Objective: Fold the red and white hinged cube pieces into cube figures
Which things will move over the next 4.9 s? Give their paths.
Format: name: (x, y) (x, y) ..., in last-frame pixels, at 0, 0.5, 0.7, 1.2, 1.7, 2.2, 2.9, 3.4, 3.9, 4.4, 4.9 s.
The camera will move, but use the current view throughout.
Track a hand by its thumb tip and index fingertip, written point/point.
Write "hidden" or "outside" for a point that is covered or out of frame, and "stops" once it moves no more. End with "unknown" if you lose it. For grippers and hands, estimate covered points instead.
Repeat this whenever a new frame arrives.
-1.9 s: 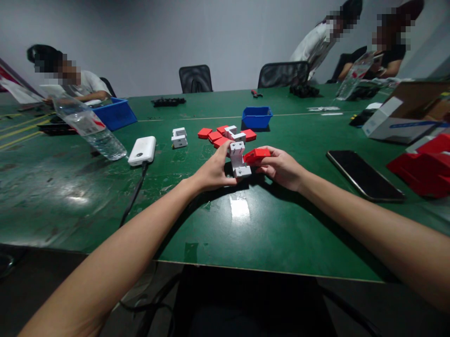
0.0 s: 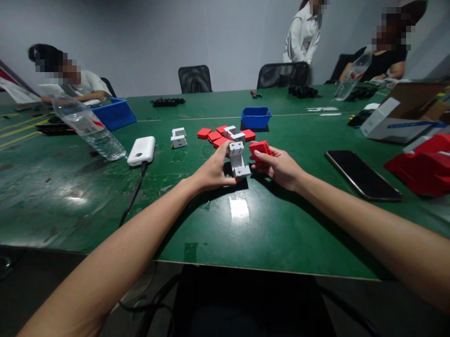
red plastic block: (259, 151) (260, 152) (259, 154) (263, 154) (256, 153) (256, 155) (261, 158) (260, 161) (261, 153) (252, 152) (255, 156)
right hand: (251, 155)/(253, 151) (262, 138)/(254, 149) (258, 142)/(253, 150) (249, 160)/(258, 152) (252, 166)/(256, 152) (252, 163)/(256, 152) (249, 167)/(258, 156) (253, 170)/(257, 156) (249, 162)/(254, 152) (250, 159)/(249, 153) (252, 155)/(256, 151)

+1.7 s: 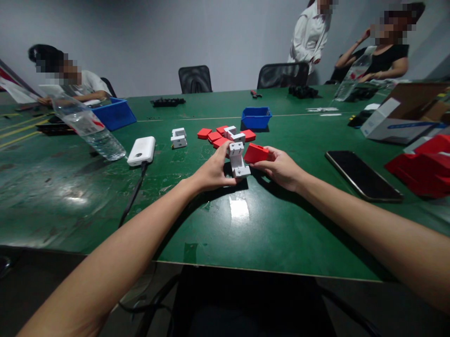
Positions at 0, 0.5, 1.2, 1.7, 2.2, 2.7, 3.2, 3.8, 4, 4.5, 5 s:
right hand: (252, 166)/(256, 152) (253, 163)/(257, 152) (250, 167)/(258, 156) (253, 170)/(257, 156) (250, 162)/(254, 153) (250, 159)/(249, 153) (252, 155)/(257, 152) (251, 165)/(257, 155) (251, 165)/(255, 154) (253, 154)/(256, 152) (249, 165)/(253, 151)

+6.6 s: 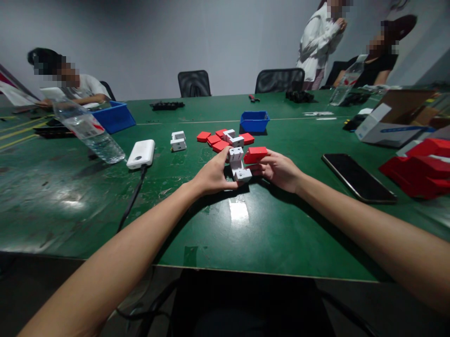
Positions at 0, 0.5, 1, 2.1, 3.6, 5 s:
white U-shaped plastic base: (239, 166) (239, 165) (237, 165) (231, 159) (238, 163) (241, 167)
red plastic block: (256, 155) (254, 155) (251, 165) (248, 157) (245, 162) (248, 163)
left hand: (240, 184)/(239, 149) (241, 184)/(241, 151) (240, 182)/(238, 151) (234, 173)/(234, 140) (241, 181)/(243, 141) (240, 177)/(236, 143)
right hand: (255, 162)/(252, 153) (250, 163)/(254, 157) (249, 170)/(257, 160) (247, 163)/(260, 164) (245, 165)/(251, 171) (241, 186)/(241, 150)

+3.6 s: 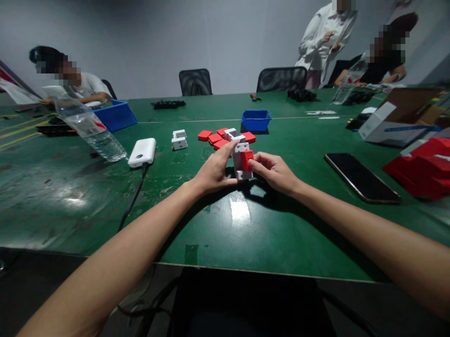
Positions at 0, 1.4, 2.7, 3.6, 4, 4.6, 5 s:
red plastic block: (247, 160) (250, 162) (248, 165) (246, 162) (238, 156) stops
red plastic block: (221, 144) (221, 144) (227, 155) (256, 170) (256, 167) (254, 159) (258, 160)
left hand: (242, 180)/(244, 140) (241, 176)/(237, 142) (231, 156)/(228, 154) (246, 190)/(242, 148) (238, 181)/(234, 146) stops
right hand: (247, 163)/(253, 170) (242, 185)/(243, 149) (241, 191)/(241, 149) (241, 191)/(239, 152) (249, 171)/(250, 155) (249, 170)/(250, 157) (251, 170)/(250, 159)

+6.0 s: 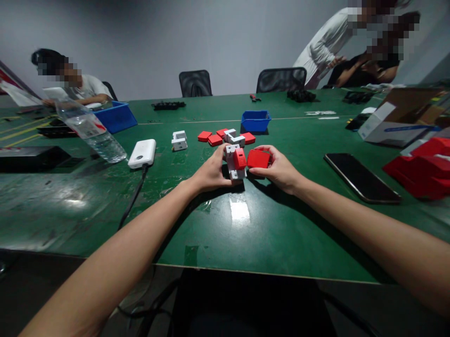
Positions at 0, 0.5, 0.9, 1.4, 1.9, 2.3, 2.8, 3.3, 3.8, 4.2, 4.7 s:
right hand: (250, 172)/(256, 151) (248, 175)/(253, 155) (247, 175)/(253, 155) (248, 171)/(254, 154) (247, 170)/(250, 153) (245, 172)/(254, 160) (252, 157)/(253, 159) (255, 154)/(260, 149) (253, 157)/(259, 153) (254, 168)/(258, 157) (252, 166)/(256, 155)

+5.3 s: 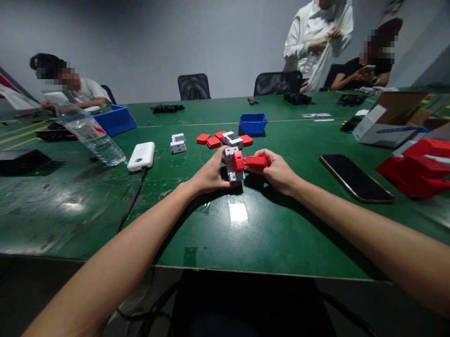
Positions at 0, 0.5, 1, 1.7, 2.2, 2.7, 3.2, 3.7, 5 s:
red plastic block: (256, 163) (255, 159) (252, 157) (251, 160) (253, 162) (259, 163) (258, 163) (255, 160) (258, 152)
right hand: (247, 171)/(255, 159) (247, 170)/(252, 160) (249, 169)/(245, 156) (253, 162)/(253, 152) (250, 164)/(255, 155) (260, 167)/(257, 153) (262, 172)/(257, 158) (257, 165)/(257, 155) (248, 161)/(251, 160)

